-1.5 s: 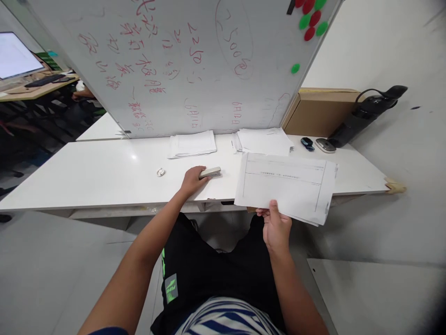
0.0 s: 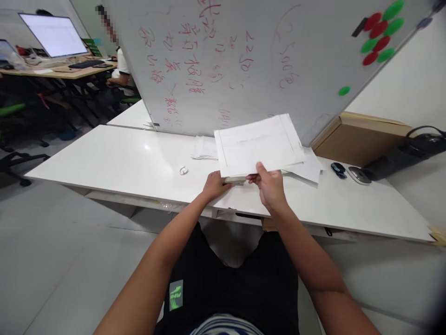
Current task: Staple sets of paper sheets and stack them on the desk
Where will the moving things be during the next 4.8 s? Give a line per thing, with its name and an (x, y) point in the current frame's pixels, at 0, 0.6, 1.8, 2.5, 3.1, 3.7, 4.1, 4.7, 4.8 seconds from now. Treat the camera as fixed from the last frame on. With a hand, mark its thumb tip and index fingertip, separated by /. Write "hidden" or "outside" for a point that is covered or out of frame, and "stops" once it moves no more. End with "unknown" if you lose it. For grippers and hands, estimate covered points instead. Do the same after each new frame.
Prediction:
set of white printed sheets: (259, 145) (221, 146) stops
set of white printed sheets: hidden hidden (292, 157) (295, 159) (286, 159) (276, 216) (283, 211) (276, 205) (275, 204)
left hand: (233, 184)/(230, 176) (231, 182)/(229, 177) (231, 182)/(229, 176) (231, 181)/(230, 176) (232, 181)/(229, 174) (255, 205)/(256, 219) (259, 193)/(252, 199) (256, 189)/(247, 195) (256, 189)/(247, 195)
right hand: (257, 161)/(254, 172) (221, 150)/(220, 150) (284, 170)/(287, 160) (282, 163)/(279, 166) (299, 166)/(296, 164) (268, 237)/(262, 237) (267, 230)/(260, 224) (276, 205)/(276, 193) (273, 203)/(274, 191)

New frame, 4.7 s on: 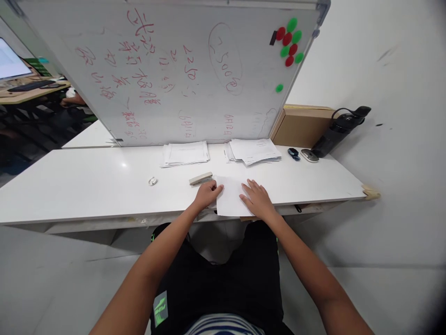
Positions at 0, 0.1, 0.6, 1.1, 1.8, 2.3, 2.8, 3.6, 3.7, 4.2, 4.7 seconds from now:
white printed sheets: hidden hidden hidden hidden (252, 149) (246, 152) (243, 152) (244, 149) (248, 142) (269, 171) (243, 192)
right hand: (242, 196)/(242, 186) (240, 195)/(242, 185) (242, 193)/(244, 182) (249, 172)/(249, 165) (246, 160)/(244, 162) (247, 159)/(249, 159) (247, 155)/(252, 158) (253, 149)/(254, 149) (257, 148)/(258, 148) (273, 179)/(271, 168) (224, 208)/(216, 198)

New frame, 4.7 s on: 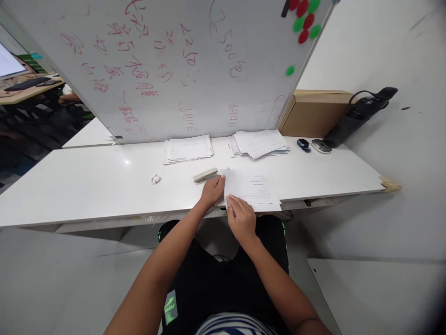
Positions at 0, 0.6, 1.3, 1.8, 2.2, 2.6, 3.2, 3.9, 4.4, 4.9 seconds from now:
set of white printed sheets: (252, 193) (251, 189) (277, 202) (235, 175) (225, 177) (228, 177) (229, 182) (256, 189) (256, 212) (244, 211)
left hand: (224, 176)/(221, 187) (227, 179)/(220, 187) (232, 199)/(233, 199) (212, 186)/(207, 184) (210, 184)/(208, 178) (214, 183)/(214, 181) (217, 186)/(214, 180) (209, 179)/(206, 174) (203, 187)/(207, 180) (219, 168)/(217, 165)
right hand: (232, 206)/(223, 196) (246, 208)/(243, 198) (292, 207)/(297, 189) (256, 183)/(255, 177) (240, 182)/(239, 176) (240, 187)/(239, 181) (243, 189)/(241, 182) (267, 200)/(268, 195) (269, 225)/(266, 218) (257, 223)/(256, 217)

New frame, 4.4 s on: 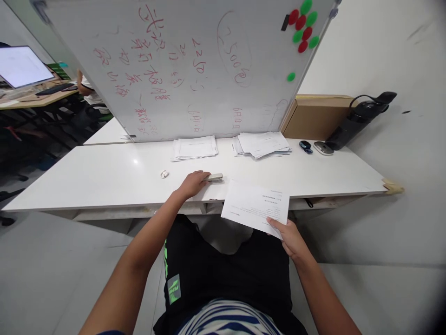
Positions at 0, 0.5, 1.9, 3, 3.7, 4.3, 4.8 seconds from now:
set of white printed sheets: (256, 206) (244, 205) (242, 205) (263, 197) (276, 194) (266, 194) (264, 196)
left hand: (207, 181)/(211, 176) (222, 164)/(221, 162) (229, 170)/(224, 161) (222, 159)/(220, 158) stops
right hand: (267, 217)/(265, 212) (256, 215)/(256, 211) (253, 214)/(253, 212) (272, 209)/(273, 206) (287, 207)/(289, 198) (277, 206)/(278, 203) (275, 207)/(277, 204)

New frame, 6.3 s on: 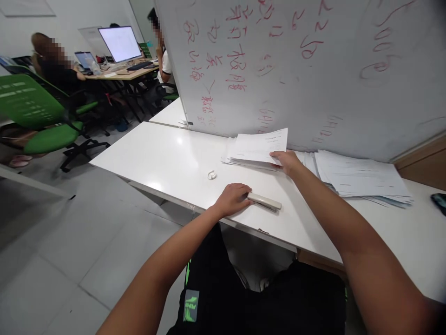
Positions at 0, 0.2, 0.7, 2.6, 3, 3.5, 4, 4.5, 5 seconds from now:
beige stapler: (262, 200) (262, 201) (261, 200) (260, 199) (260, 199) (258, 195) stops
set of white printed sheets: hidden hidden (359, 176) (356, 174) (356, 175) (431, 175) (382, 314) (361, 327) (338, 308)
left hand: (252, 202)/(254, 193) (252, 202)/(254, 193) (252, 201)/(254, 193) (251, 201)/(253, 193) (251, 201)/(252, 193) (250, 200)/(249, 192) (269, 236)/(269, 228) (280, 275)/(274, 266) (269, 271)/(267, 264)
right hand: (269, 155)/(273, 151) (265, 154)/(268, 150) (265, 156)/(278, 142) (355, 183)/(351, 189) (354, 183)/(351, 184) (433, 195)/(431, 197) (399, 323)/(389, 315) outside/(376, 331) (371, 321)/(357, 303)

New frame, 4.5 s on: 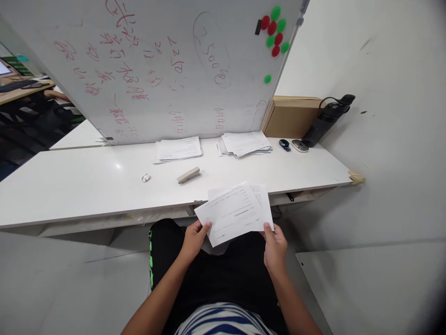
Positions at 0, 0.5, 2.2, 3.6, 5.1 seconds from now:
set of white printed sheets: (233, 213) (228, 213) (221, 171) (213, 158) (230, 170)
white printed sheet: hidden hidden (243, 138) (258, 120) (239, 177)
left hand: (211, 222)/(212, 222) (208, 226)/(209, 224) (207, 179)/(206, 176) (206, 175)/(204, 175) (213, 186)/(215, 182)
right hand: (266, 224)/(265, 221) (259, 216)/(257, 213) (242, 156)/(244, 153) (279, 130)/(276, 130) (242, 183)/(259, 166)

